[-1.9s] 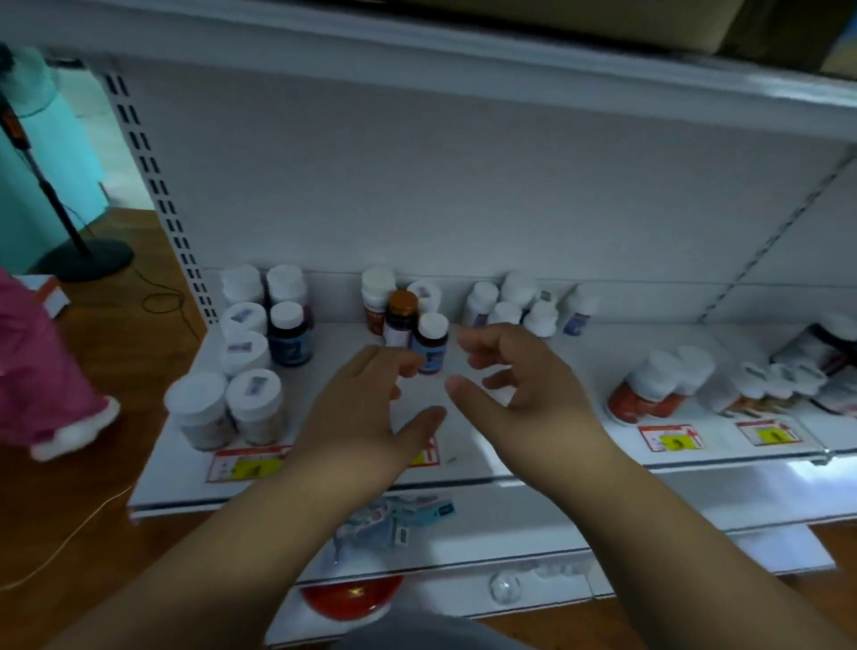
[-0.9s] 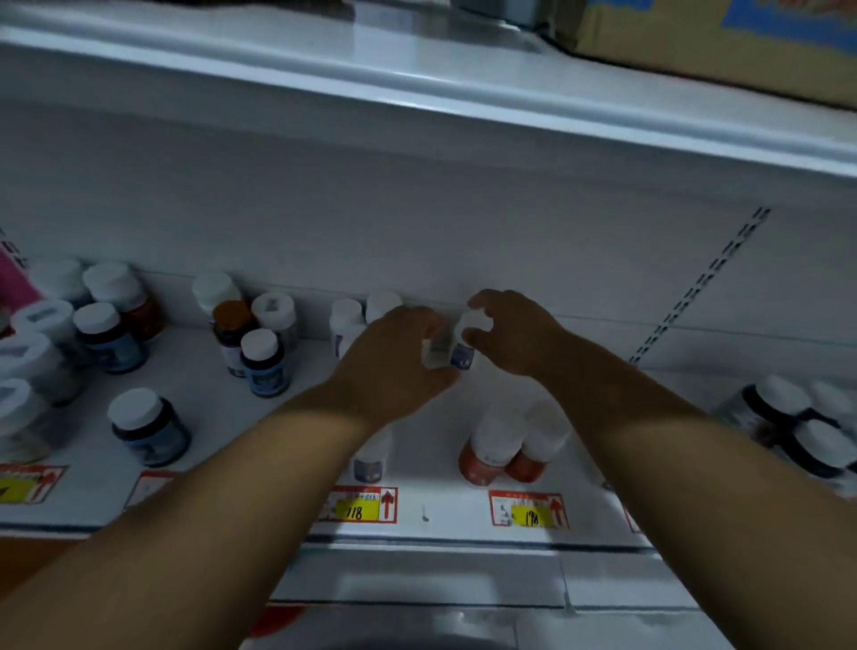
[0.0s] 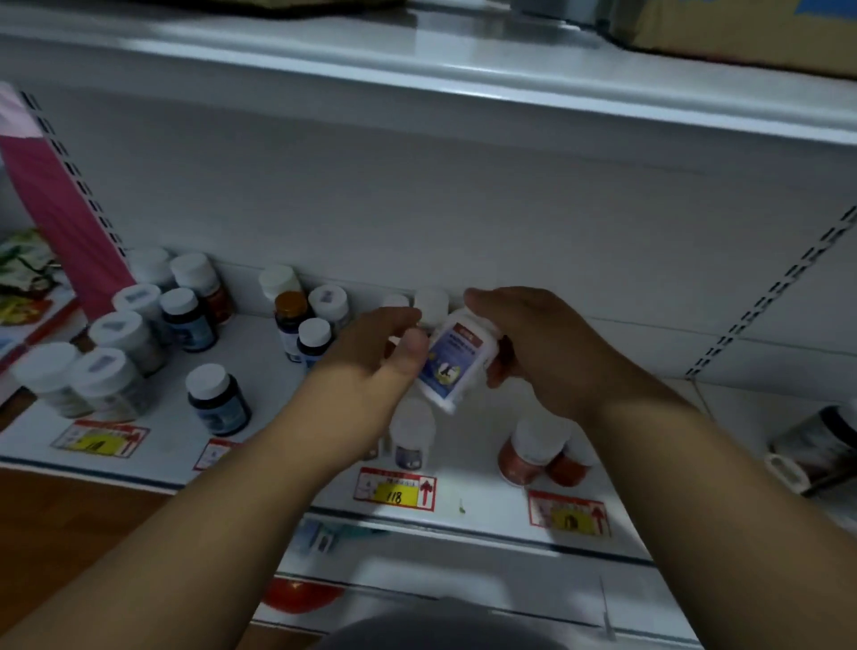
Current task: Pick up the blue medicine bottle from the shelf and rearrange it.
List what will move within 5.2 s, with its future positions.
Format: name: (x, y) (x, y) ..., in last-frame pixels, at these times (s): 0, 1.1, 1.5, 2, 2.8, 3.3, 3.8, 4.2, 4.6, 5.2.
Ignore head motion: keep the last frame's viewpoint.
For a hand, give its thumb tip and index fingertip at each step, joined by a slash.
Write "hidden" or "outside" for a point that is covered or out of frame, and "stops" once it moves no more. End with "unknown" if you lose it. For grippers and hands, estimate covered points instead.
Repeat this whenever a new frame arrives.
white bottle with blue label: (455, 359) (448, 401) (474, 416) (451, 442) stops
white bottle with blue label: (454, 351) (454, 351) (454, 351) (454, 351) (439, 360) (404, 358) (349, 333) (361, 381) (368, 379) (374, 378)
left hand: (414, 329)/(423, 310) (354, 451)/(370, 386) (432, 460)/(431, 381) (422, 464)/(419, 385) (420, 357)/(409, 329) (314, 340)/(365, 323) (271, 323)/(297, 339) (318, 341)/(309, 378) (327, 348)/(325, 382) (359, 328)/(367, 347)
right hand: (463, 291)/(462, 330) (432, 388)/(444, 361) (456, 402)/(475, 359) (434, 434)/(457, 399) (435, 354)/(440, 324) (403, 307)/(407, 316) (341, 310)/(354, 286) (356, 373)/(366, 358) (367, 379)/(377, 368) (396, 347)/(405, 321)

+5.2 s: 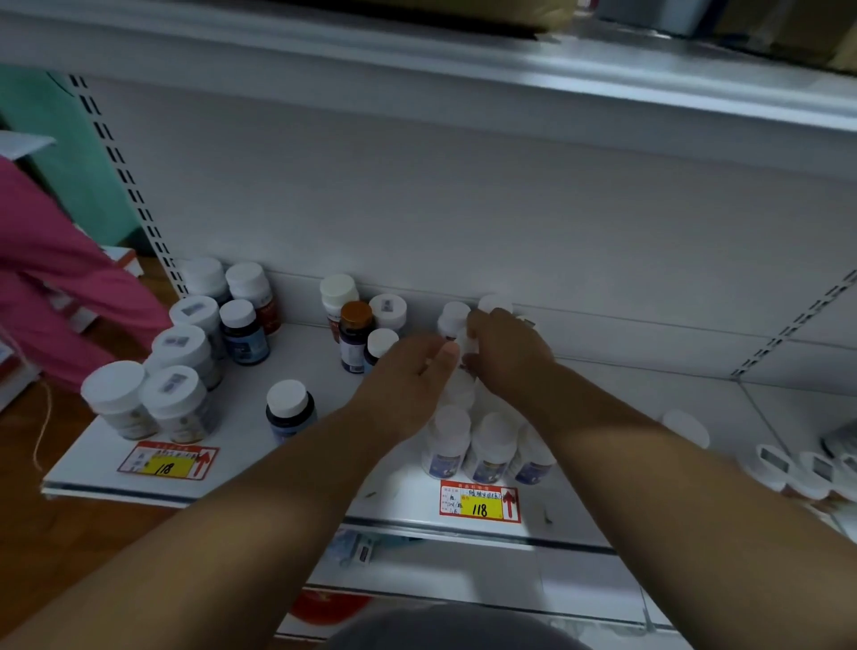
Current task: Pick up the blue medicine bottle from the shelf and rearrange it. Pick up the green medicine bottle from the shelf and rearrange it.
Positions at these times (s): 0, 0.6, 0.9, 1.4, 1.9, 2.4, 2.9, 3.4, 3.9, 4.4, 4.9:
white bottle with blue label: (471, 346) (468, 339) (485, 396) (515, 355) (496, 387) (502, 397) stops
small bottle with orange and green label: (523, 336) (523, 336) (523, 336) (523, 336) (523, 336) (521, 344) (535, 336) (639, 476) outside outside (767, 430)
left hand: (451, 340)/(455, 358) (480, 371)/(452, 327) (475, 438)/(453, 363) (485, 368)/(467, 331) (511, 381)/(470, 347) (513, 361)/(490, 331) (522, 343)/(494, 312) (650, 468)/(635, 447) outside outside/(855, 379) (786, 357)/(752, 363)
right hand: (467, 356)/(472, 329) (490, 313)/(489, 305) (485, 337)/(478, 338) (522, 330)/(529, 312) (487, 392)/(494, 387) (517, 334)/(530, 325) (540, 308)/(552, 301) (653, 433)/(659, 427) outside outside (762, 426)/(767, 410)

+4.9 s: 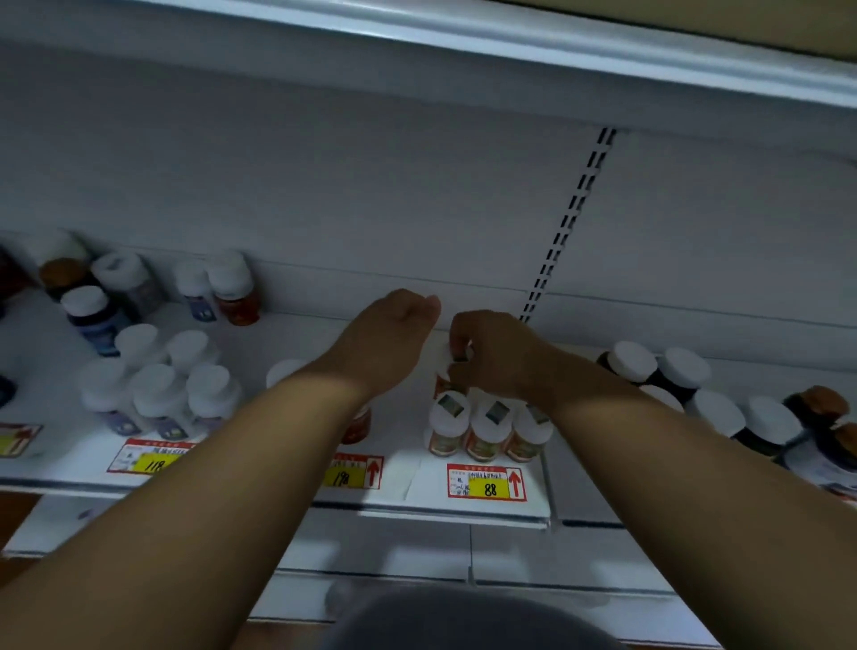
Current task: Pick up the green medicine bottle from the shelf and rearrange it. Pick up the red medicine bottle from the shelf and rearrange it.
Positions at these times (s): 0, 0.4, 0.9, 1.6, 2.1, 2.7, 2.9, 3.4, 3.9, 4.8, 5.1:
white bottle with red label: (234, 288) (234, 288) (234, 288) (234, 288) (229, 289) (219, 281) (190, 305) (269, 321) (392, 330) (379, 404) (362, 417)
left hand: (433, 298)/(433, 308) (431, 300)/(431, 309) (394, 319)/(402, 299) (182, 329)/(202, 293) (123, 288)/(141, 272) (97, 259)/(135, 243) (12, 240)/(134, 247) (129, 297)/(240, 282) (306, 306)/(319, 277) (332, 334)/(348, 315) (322, 345)/(328, 312)
right hand: (452, 372)/(459, 356) (445, 379)/(449, 367) (426, 353)/(432, 341) (218, 308)/(230, 292) (200, 295)/(229, 255) (199, 234)/(236, 230) (143, 222)/(186, 262) (257, 250)/(282, 248) (383, 310)/(398, 270) (368, 403)/(381, 350) (344, 358)/(352, 311)

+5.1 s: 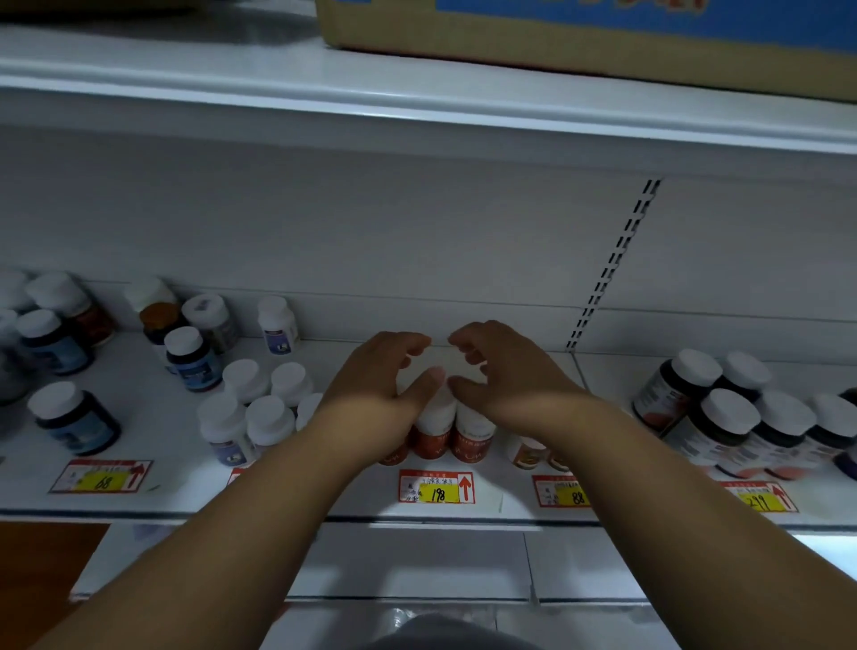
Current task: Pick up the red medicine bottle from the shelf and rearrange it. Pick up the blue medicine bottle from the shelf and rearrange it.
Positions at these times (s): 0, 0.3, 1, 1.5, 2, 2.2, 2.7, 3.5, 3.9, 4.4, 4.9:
white bottle with blue label: (277, 326) (277, 326) (269, 327) (221, 314) (262, 361) (312, 337) (327, 378) hidden hidden (322, 378) (322, 378)
dark bottle with blue label and white cap: (193, 359) (193, 359) (193, 359) (193, 359) (193, 359) (193, 359) (193, 359) (193, 359) (193, 359) (185, 367) (5, 359)
left hand: (436, 368)/(430, 338) (320, 366)/(318, 331) (188, 350)/(188, 334) (173, 356)/(184, 302) (243, 387)/(267, 336) (210, 327)/(247, 301) (187, 319)/(247, 319) (202, 365)/(208, 327) (89, 369)/(88, 332) (72, 359)/(88, 324) outside/(16, 308)
right hand: (446, 379)/(446, 336) (347, 333)/(349, 304) (265, 313)/(272, 299) (220, 280)/(239, 281) (244, 295)/(264, 306) (296, 303)/(313, 290) (322, 371)/(334, 351) (239, 341)/(254, 314) (141, 352)/(156, 333) (172, 341)/(190, 313) (1, 294)/(28, 310)

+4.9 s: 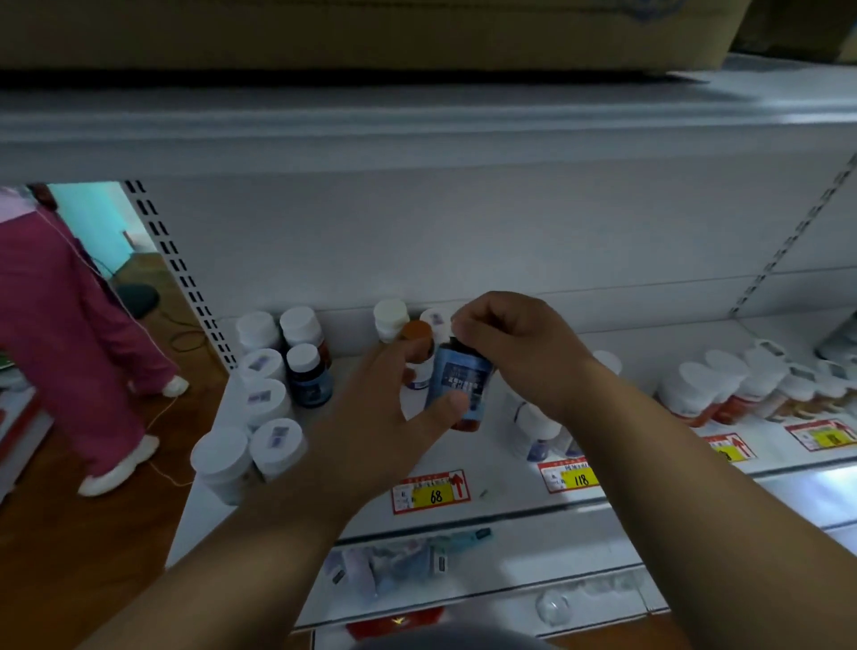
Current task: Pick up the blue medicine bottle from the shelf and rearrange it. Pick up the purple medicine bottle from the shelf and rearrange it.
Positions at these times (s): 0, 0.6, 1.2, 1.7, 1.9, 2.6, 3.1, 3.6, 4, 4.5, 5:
dark bottle with blue label and white cap: (459, 379) (444, 431) (435, 438) stops
dark bottle with purple label and orange cap: (416, 351) (416, 351) (416, 351) (415, 356) (421, 353) (785, 433) outside outside outside outside outside
left hand: (458, 392)/(435, 332) (438, 490)/(394, 441) (417, 460)/(382, 413) (412, 382)/(392, 346) (419, 378)/(399, 344) (825, 481)/(725, 400) outside outside outside outside outside
right hand: (457, 318)/(454, 332) (438, 415)/(434, 394) (419, 418)/(415, 383) (407, 351)/(418, 321) (418, 350)/(427, 326) (832, 388)/(801, 343) outside outside outside outside outside

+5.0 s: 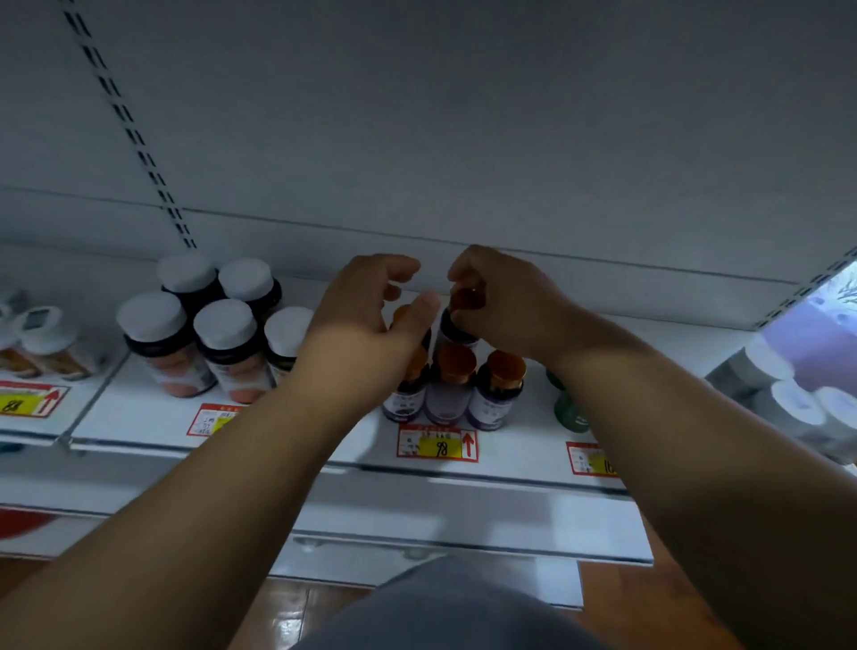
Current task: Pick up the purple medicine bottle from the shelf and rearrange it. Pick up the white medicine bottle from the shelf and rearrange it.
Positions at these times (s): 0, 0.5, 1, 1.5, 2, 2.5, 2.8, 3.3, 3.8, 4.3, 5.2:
dark bottle with purple label and orange cap: (462, 318) (447, 327) hidden hidden hidden hidden hidden hidden hidden hidden hidden
left hand: (429, 292)/(418, 262) (423, 300)/(412, 269) (220, 327)/(218, 278) outside outside outside outside outside outside outside outside
right hand: (457, 312)/(450, 277) (447, 324)/(437, 306) (279, 303)/(278, 269) outside outside outside outside outside outside outside outside

